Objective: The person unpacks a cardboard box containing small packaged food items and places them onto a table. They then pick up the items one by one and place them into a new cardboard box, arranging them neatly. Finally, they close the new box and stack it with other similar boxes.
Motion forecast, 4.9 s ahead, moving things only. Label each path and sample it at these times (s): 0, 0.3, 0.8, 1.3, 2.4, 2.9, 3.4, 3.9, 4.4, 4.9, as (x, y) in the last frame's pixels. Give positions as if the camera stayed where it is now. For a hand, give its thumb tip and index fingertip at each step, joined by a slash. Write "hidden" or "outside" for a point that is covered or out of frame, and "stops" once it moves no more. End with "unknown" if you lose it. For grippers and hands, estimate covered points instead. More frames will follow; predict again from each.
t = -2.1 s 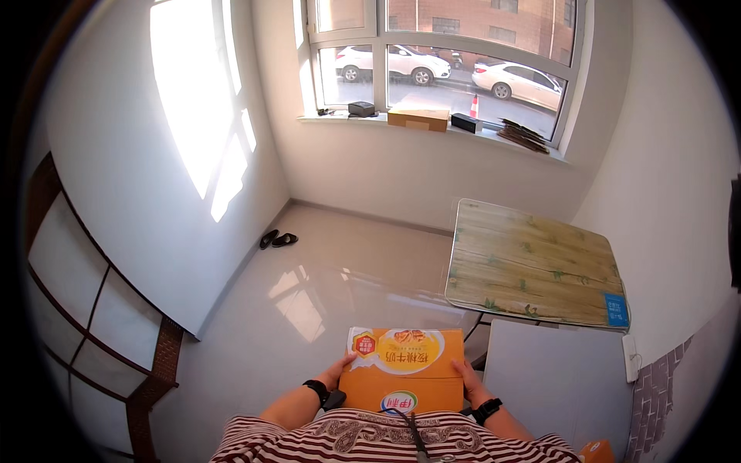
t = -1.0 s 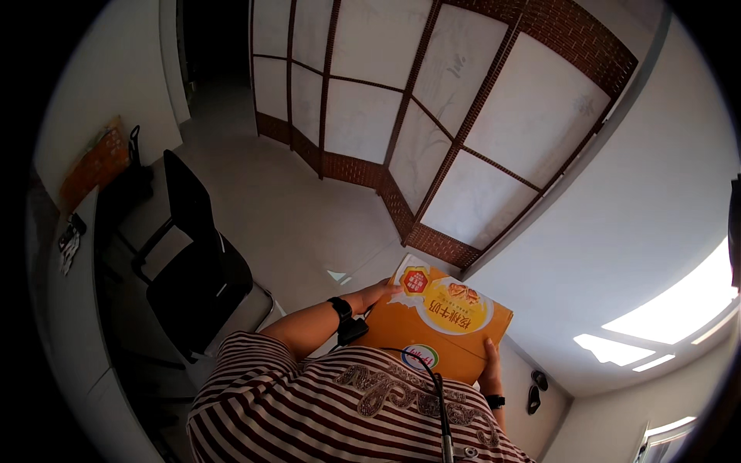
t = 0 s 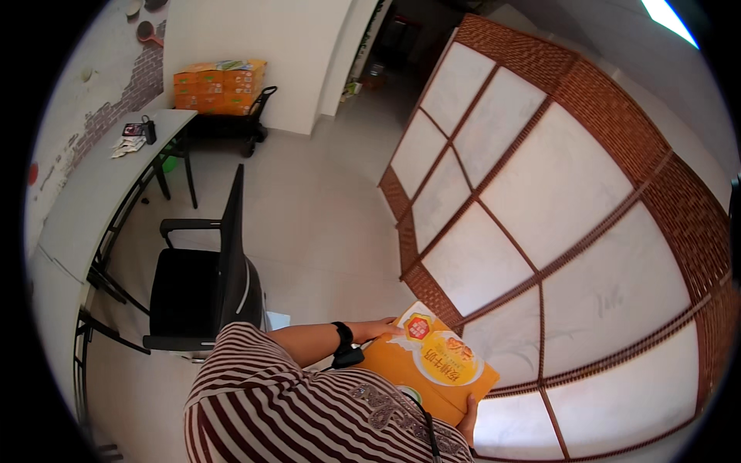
orange walnut milk box: (433, 366) (421, 306) (383, 206) (360, 176) (291, 115) (271, 102) (252, 84) (241, 74) (237, 77) (233, 61)
left hand: (407, 332)/(412, 326) (392, 271)/(396, 269) (353, 189)/(348, 187) (334, 163)/(330, 167) (269, 110)/(266, 116) (249, 103)/(250, 109) (232, 88)/(236, 91) (224, 78)/(225, 82) (225, 77)/(222, 87) (218, 84)/(217, 96)
right hand: (472, 399)/(465, 387) (469, 326)/(460, 321) (424, 202)/(417, 201) (397, 167)/(388, 173) (313, 98)/(311, 101) (285, 82)/(282, 87) (261, 66)/(260, 70) (244, 57)/(244, 62) (239, 62)/(237, 69) (230, 49)/(226, 53)

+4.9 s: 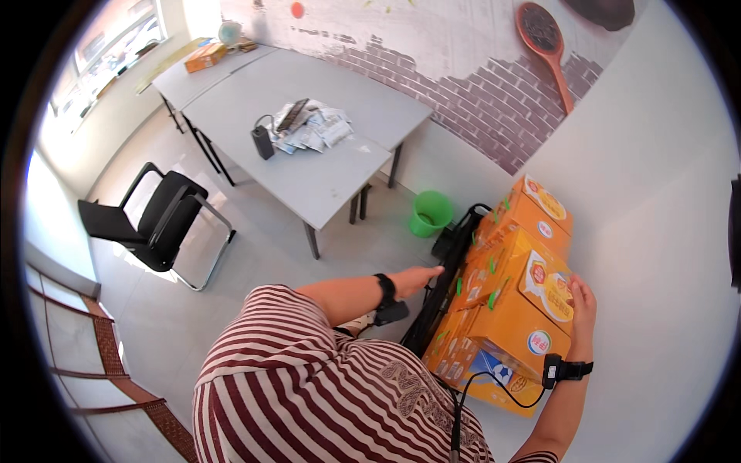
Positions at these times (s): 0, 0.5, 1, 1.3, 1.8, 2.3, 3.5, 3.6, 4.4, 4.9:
orange walnut milk box: (529, 307) (557, 298) stops
smartphone: (292, 115) (292, 115) (292, 115) (292, 115) (303, 112) (347, 113) (379, 129) stops
black power bank: (263, 142) (263, 142) (263, 142) (263, 142) (271, 140) (301, 157) (316, 147) stops
left hand: (441, 268)/(432, 274) (270, 208)/(274, 212) (228, 154)/(233, 160) (256, 156)/(249, 143) (273, 143)/(264, 129) (304, 168)/(298, 155) (205, 226)/(200, 235) (201, 231)/(198, 240) (170, 209)/(176, 213) (161, 170)/(165, 172)
right hand: (576, 285)/(574, 277) (435, 180)/(426, 182) (301, 142)/(299, 148) (304, 126)/(303, 132) (300, 118)/(296, 122) (347, 122)/(342, 127) (411, 182)/(403, 188) (407, 188)/(401, 193) (258, 147)/(253, 154) (267, 103)/(261, 109)

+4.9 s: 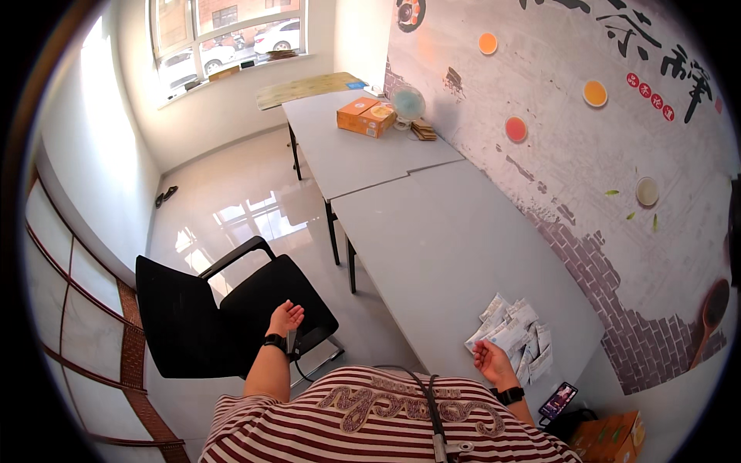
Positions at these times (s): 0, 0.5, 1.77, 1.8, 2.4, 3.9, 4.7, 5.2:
orange walnut milk box: (366, 117) (366, 117) (366, 113) (366, 114) (368, 114) (425, 240) (420, 253) (421, 235)
left hand: (287, 300)/(292, 303) (323, 221)/(323, 227) (365, 123)/(361, 126) (365, 124)/(362, 127) (365, 122)/(364, 124) (463, 304)/(454, 303) (408, 298)/(414, 274) (342, 237)/(345, 238)
right hand: (487, 341)/(479, 345) (504, 326)/(496, 327) (453, 270)/(448, 273) (453, 270)/(448, 273) (449, 271)/(449, 277) (491, 311)/(485, 311) (424, 286)/(439, 273) (438, 281)/(429, 293)

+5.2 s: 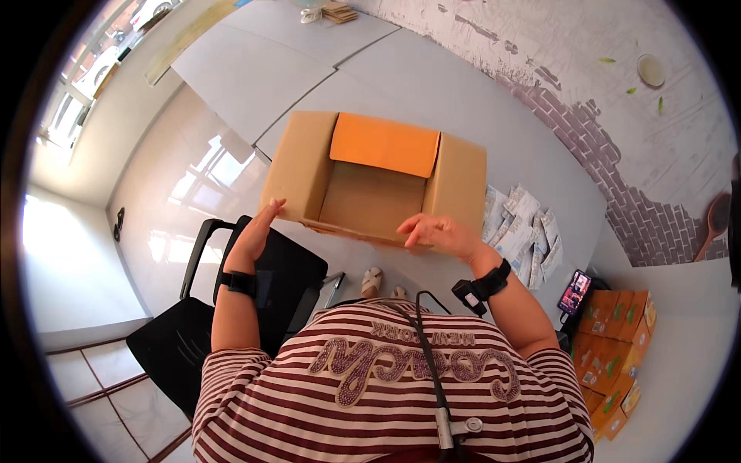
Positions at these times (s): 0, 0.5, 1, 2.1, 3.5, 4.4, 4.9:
walnut milk pouch: hidden hidden hidden hidden (466, 238) (387, 214) (412, 150)
left hand: (280, 205)/(285, 197) (318, 256)/(317, 223) (322, 254)/(318, 230) (303, 227)/(314, 195) (435, 235)/(436, 204) (383, 202)/(386, 192) (405, 138)/(400, 135)
right hand: (419, 227)/(411, 242) (394, 254)/(389, 253) (401, 175)/(405, 146) (473, 177)/(480, 162) (487, 240)/(466, 220) (542, 263)/(532, 254) (543, 279)/(534, 272)

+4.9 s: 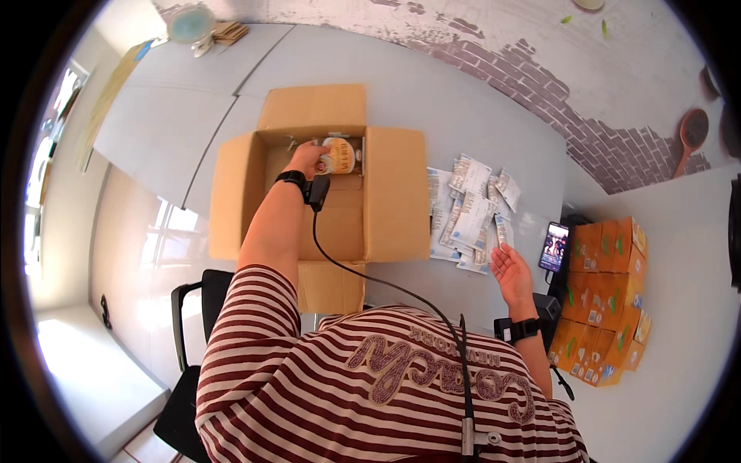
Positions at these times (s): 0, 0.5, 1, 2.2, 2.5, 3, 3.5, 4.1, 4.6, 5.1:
walnut milk pouch: (507, 189) (507, 189) (506, 187) (418, 193) (349, 215) (293, 161) (308, 168) (291, 154) stops
left hand: (326, 146)/(321, 144) (325, 156)/(315, 150) (327, 232)/(325, 224) (392, 237)/(402, 226) (337, 220)/(345, 209) (292, 166)/(294, 161) (304, 173)/(306, 164) (292, 154)/(295, 151) (285, 153)/(290, 152) outside/(599, 429)
right hand: (514, 251)/(503, 245) (508, 234)/(508, 229) (502, 204)/(510, 185) (453, 202)/(439, 198) (389, 233)/(373, 230) (456, 252)/(444, 247) (465, 263)/(453, 259) (460, 261)/(450, 258) (472, 254)/(462, 251) (498, 229)/(493, 224)

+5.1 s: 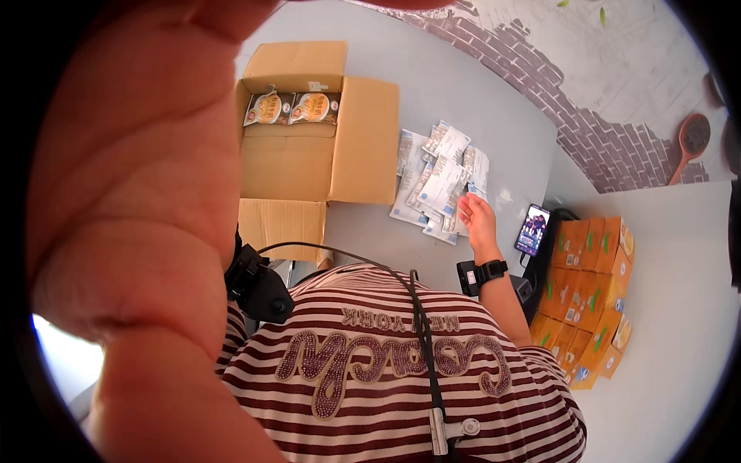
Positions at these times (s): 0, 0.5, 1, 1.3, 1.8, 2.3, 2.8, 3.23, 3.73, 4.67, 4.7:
walnut milk pouch: (442, 185) (440, 185) (428, 169) (374, 205) (293, 153) (307, 117) stops
walnut milk pouch: (479, 208) (479, 208) (479, 208) (479, 208) (479, 208) (479, 208) (479, 208) (479, 208) (472, 199) (462, 205) (455, 204)
right hand: (472, 199)/(467, 194) (454, 179)/(459, 173) (445, 171)/(447, 168) (410, 197)/(403, 190) (397, 201)/(390, 189) (424, 229)/(421, 219) (424, 234)/(422, 225) (457, 216)/(457, 208) (460, 206)/(484, 196) (478, 201)/(462, 188) (470, 201)/(454, 187)

